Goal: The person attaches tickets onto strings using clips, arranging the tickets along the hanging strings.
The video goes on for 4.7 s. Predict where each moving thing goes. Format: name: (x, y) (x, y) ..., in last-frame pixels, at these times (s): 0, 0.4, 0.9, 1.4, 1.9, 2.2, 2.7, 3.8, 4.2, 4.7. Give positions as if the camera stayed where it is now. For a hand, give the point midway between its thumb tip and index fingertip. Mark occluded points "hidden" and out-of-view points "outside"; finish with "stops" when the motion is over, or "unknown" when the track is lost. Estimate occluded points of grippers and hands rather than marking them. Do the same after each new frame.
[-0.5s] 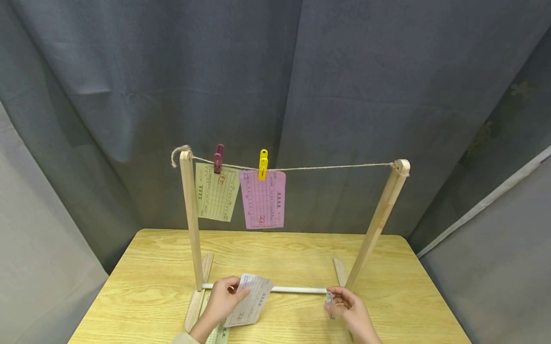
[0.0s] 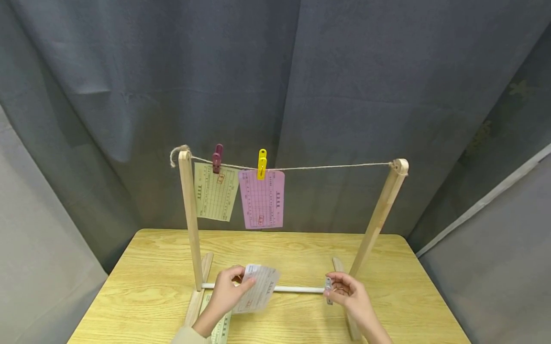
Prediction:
white paper ticket: (256, 289) (264, 279) (274, 266) (287, 247) (294, 236) (300, 224) (308, 213) (306, 207) stops
gray clothespin: (329, 290) (330, 274) (332, 252) (335, 227) (341, 203) (337, 187) (328, 164) (310, 159) (310, 162) (311, 164)
left hand: (263, 277) (270, 267) (277, 252) (287, 234) (291, 217) (296, 210) (304, 196) (302, 189) stops
right hand: (332, 281) (334, 266) (338, 247) (343, 223) (349, 198) (346, 184) (337, 159) (317, 152) (318, 156) (319, 158)

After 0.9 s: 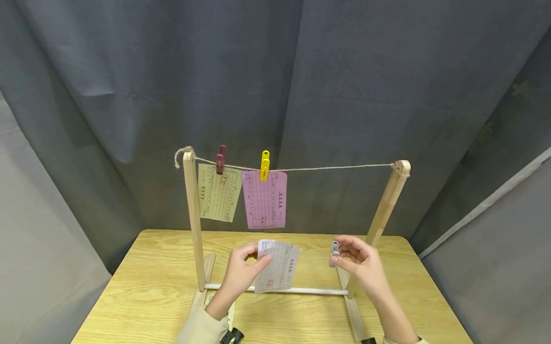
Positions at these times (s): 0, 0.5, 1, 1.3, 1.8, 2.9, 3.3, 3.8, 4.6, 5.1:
white paper ticket: (276, 266) (290, 247) (297, 237) (302, 224) (311, 213) (308, 207) (308, 205) stops
gray clothespin: (334, 252) (337, 228) (343, 203) (339, 188) (330, 165) (312, 160) (312, 163) stops
left hand: (279, 252) (289, 235) (293, 218) (298, 210) (307, 197) (304, 190) (305, 188) (304, 190) (300, 198) (290, 208)
right hand: (340, 247) (345, 224) (351, 198) (348, 184) (339, 160) (320, 153) (320, 157) (321, 159) (341, 167) (348, 206)

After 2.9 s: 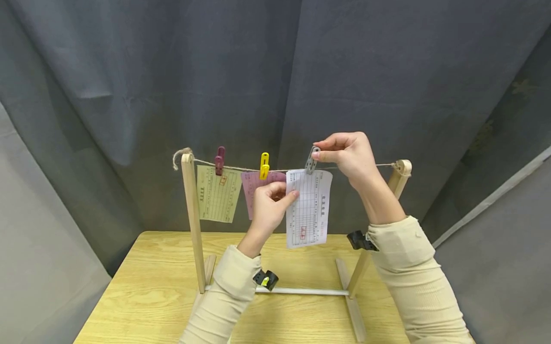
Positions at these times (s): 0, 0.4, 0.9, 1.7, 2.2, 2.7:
left hand: (304, 190) (304, 188) (304, 190) (300, 198) (290, 208) (275, 229)
right hand: (319, 153) (320, 157) (321, 159) (341, 167) (349, 206) (358, 232)

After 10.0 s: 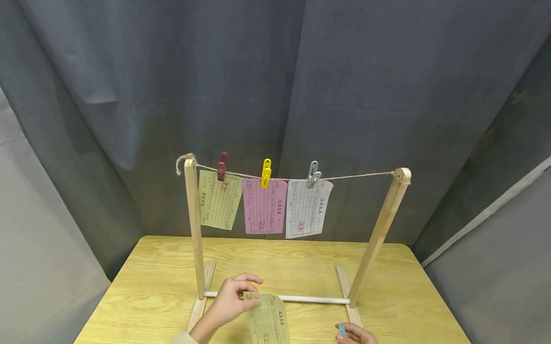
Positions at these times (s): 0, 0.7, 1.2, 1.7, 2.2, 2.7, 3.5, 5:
pale yellow paper ticket: (269, 321) (280, 297) (301, 274) (314, 253) (336, 241) (350, 226) (359, 211) (358, 209)
light blue clothespin: hidden (357, 292) (370, 258) (383, 225) (393, 194) (391, 166) (379, 158) (367, 172)
left hand: (270, 296) (282, 274) (297, 253) (315, 231) (331, 217) (344, 202) (354, 189) (353, 186)

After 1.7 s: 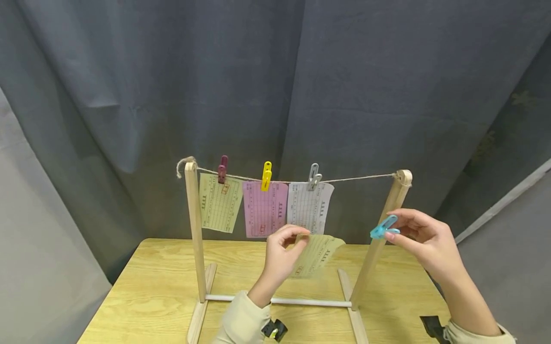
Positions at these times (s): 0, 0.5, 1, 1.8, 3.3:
pale yellow paper ticket: (315, 256) (337, 243) (351, 228) (360, 213) (359, 211)
light blue clothespin: (384, 227) (394, 196) (392, 168) (380, 160) (368, 174)
left hand: (316, 234) (332, 219) (344, 205) (354, 191) (354, 189)
right hand: (393, 224) (404, 193) (402, 167) (389, 156) (374, 173)

